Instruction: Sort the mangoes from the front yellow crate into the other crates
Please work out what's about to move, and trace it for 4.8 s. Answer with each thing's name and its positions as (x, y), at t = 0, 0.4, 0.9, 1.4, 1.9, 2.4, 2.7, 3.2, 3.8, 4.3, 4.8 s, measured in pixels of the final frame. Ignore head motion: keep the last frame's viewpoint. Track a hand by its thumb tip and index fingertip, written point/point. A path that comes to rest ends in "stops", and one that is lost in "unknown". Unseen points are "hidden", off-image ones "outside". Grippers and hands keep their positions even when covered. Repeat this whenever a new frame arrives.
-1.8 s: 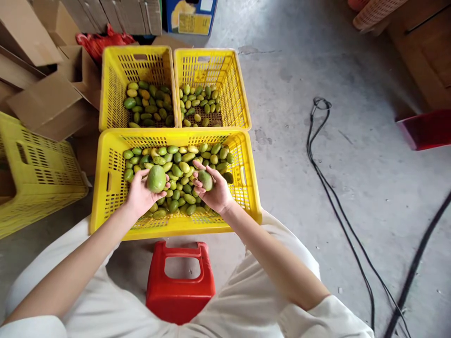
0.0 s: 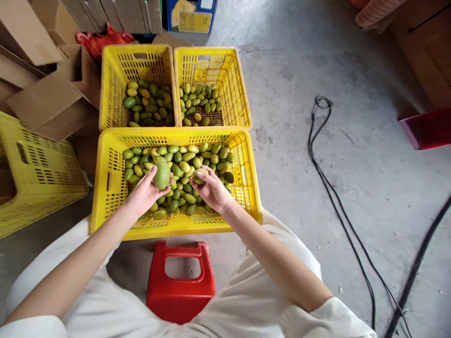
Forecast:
large green mango: (161, 175) (166, 177) (154, 177) (153, 179) (158, 176) (156, 172) (152, 170) (157, 181) (165, 177) (169, 183) (159, 180)
small green mango: (201, 176) (204, 181) (202, 177) (210, 174) (208, 182) (204, 177) (204, 178) (205, 180) (199, 183) (202, 178) (208, 181)
left hand: (159, 163)/(164, 166) (161, 168)/(164, 164) (151, 162)/(160, 164) (149, 165)/(159, 166) (165, 175)/(155, 169) (149, 169)/(156, 165) (139, 157)/(148, 161) (152, 166)/(166, 170) (161, 168)/(168, 168) (173, 181)/(169, 171) (158, 162)/(163, 171)
right hand: (193, 172)/(203, 168) (195, 164)/(200, 171) (197, 163)/(198, 167) (210, 158)/(211, 166) (201, 166)/(206, 168) (202, 166)/(200, 167) (199, 165)/(199, 172) (193, 162)/(201, 173) (187, 170)/(197, 174) (195, 160)/(193, 170) (203, 167)/(205, 171)

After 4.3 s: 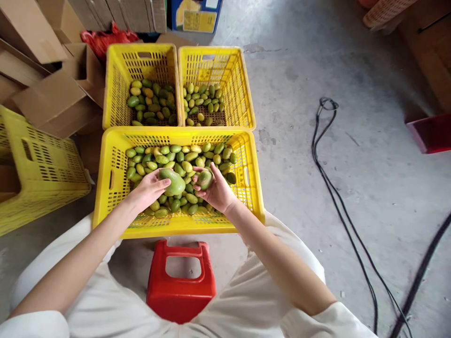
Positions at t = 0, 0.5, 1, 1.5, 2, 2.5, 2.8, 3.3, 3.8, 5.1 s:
large green mango: (172, 182) (161, 179) (163, 180) (166, 177) (166, 173) (159, 178) (162, 180) (171, 180) (164, 180) (161, 174)
left hand: (175, 180)/(172, 170) (161, 161)/(166, 170) (165, 167)/(168, 170) (176, 178)/(168, 172) (159, 164)/(162, 162) (154, 159)/(166, 164) (165, 163)/(167, 172) (170, 174)/(179, 167) (161, 160)/(173, 170) (155, 157)/(161, 161)
right hand: (198, 160)/(196, 170) (205, 167)/(208, 171) (195, 171)/(203, 170) (190, 178)/(199, 174) (200, 165)/(200, 166) (200, 164)/(202, 167) (197, 166)/(200, 163) (202, 160)/(199, 163) (205, 169)/(196, 165) (200, 166)/(199, 163)

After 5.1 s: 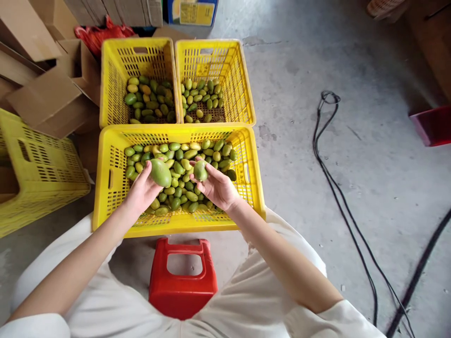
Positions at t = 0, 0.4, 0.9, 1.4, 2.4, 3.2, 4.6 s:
large green mango: (160, 173) (156, 174) (161, 170) (157, 172) (148, 170) (160, 175) (162, 175)
left hand: (154, 155)/(159, 159) (147, 161)/(159, 164) (156, 159)/(152, 161) (148, 162)/(158, 158) (140, 152)/(150, 159) (165, 170)/(158, 165) (170, 170)/(165, 165)
right hand: (199, 163)/(198, 160) (204, 158)/(199, 158) (199, 167)/(202, 158) (197, 164)/(201, 164) (199, 166)/(207, 162) (197, 169)/(204, 161) (199, 164)/(203, 159)

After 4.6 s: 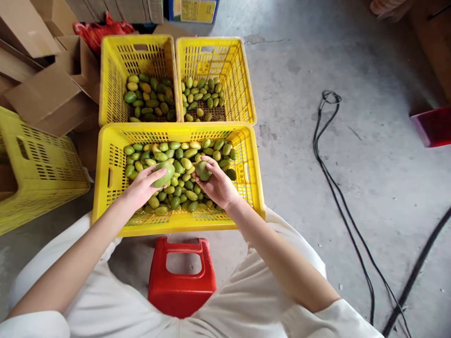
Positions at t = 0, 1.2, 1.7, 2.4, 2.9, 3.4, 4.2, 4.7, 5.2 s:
large green mango: (162, 174) (144, 174) (135, 192) (139, 198) (124, 139) hidden hidden hidden hidden
small green mango: (203, 170) (211, 180) (222, 197) (222, 131) (223, 79) stops
dark green mango: hidden hidden hidden hidden hidden hidden (140, 197) (132, 178) (130, 180)
left hand: (170, 169)/(165, 164) (147, 166)/(146, 164) (140, 185)/(135, 180) (143, 188)/(135, 185) (137, 128)/(135, 134) (126, 155)/(129, 155) (143, 200)/(141, 196) (136, 173)/(134, 173) (138, 168)/(131, 170)
right hand: (199, 163)/(203, 159) (208, 172)/(209, 173) (212, 188)/(220, 187) (215, 174)/(217, 172) (223, 208)/(223, 206) (220, 189)/(218, 185) (215, 186)/(216, 181) (217, 180)/(216, 175) (215, 170)/(216, 174)

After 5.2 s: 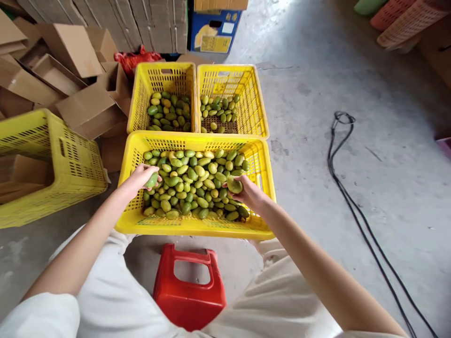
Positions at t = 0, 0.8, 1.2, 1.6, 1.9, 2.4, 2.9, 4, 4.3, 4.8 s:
dark green mango: (151, 179) (170, 183) (171, 183) (170, 180) (171, 176) (164, 175) (168, 182) (170, 178) stops
yellow-green mango: (235, 185) (226, 182) (224, 182) (224, 181) (224, 182) (226, 184) (224, 189) (221, 181) (223, 181) (225, 183)
left hand: (160, 170)/(154, 170) (172, 178)/(173, 173) (172, 177)/(173, 172) (171, 175)/(173, 171) (172, 170)/(174, 168) (167, 162)/(168, 168) (170, 174)/(173, 172) (174, 167)/(173, 171) (168, 172)/(177, 171) (173, 170)/(179, 170)
right hand: (231, 177)/(231, 182) (226, 173)/(225, 172) (222, 173)/(223, 174) (221, 168)/(219, 173) (220, 171)/(221, 175) (219, 170)/(225, 175) (220, 179)/(228, 177) (215, 171)/(222, 175) (224, 173)/(221, 173) (218, 167)/(220, 176)

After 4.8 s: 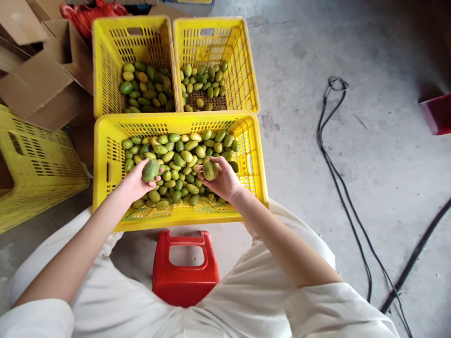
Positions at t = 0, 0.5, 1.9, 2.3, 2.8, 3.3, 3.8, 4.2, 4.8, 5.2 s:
dark green mango: (150, 170) (156, 168) (144, 165) (146, 166) (153, 166) (145, 162) (140, 157) (139, 160) (136, 158) (141, 157)
yellow-green mango: (210, 170) (212, 172) (213, 174) (215, 170) (213, 171) (216, 172) (212, 166) (211, 161) (207, 163) (216, 156)
left hand: (152, 161)/(158, 160) (162, 153)/(156, 161) (143, 152)/(154, 153) (145, 152)/(153, 154) (154, 147)/(149, 158) (142, 149)/(149, 146) (135, 138)/(138, 150) (134, 147)/(142, 145) (135, 143)/(139, 144) (138, 146)/(143, 143)
right hand: (202, 153)/(204, 162) (201, 158)/(207, 161) (209, 162)/(211, 161) (209, 141)/(205, 160) (206, 156)/(207, 160) (210, 141)/(209, 166) (206, 142)/(206, 157) (208, 142)/(206, 155) (208, 154)/(206, 151) (214, 143)/(215, 148)

